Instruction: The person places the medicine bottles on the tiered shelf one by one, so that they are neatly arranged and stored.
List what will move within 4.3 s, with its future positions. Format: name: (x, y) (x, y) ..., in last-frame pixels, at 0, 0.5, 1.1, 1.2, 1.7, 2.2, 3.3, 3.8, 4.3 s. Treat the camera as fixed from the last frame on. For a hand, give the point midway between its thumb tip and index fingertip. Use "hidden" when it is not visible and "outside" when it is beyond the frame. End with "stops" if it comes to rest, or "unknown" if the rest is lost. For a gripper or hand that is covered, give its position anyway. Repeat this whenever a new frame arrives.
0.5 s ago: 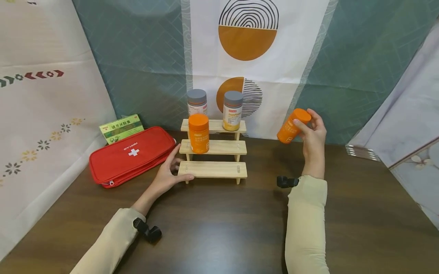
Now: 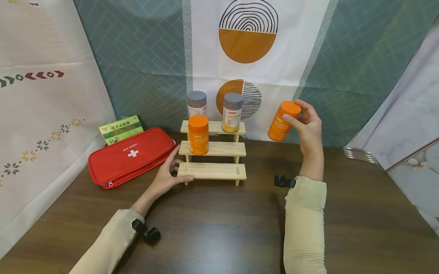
orange medicine bottle: (283, 122) (265, 123) (252, 126) (249, 128) (237, 136) (236, 137) stops
right hand: (288, 108) (268, 108) (253, 112) (250, 113) (238, 122) (236, 125) stops

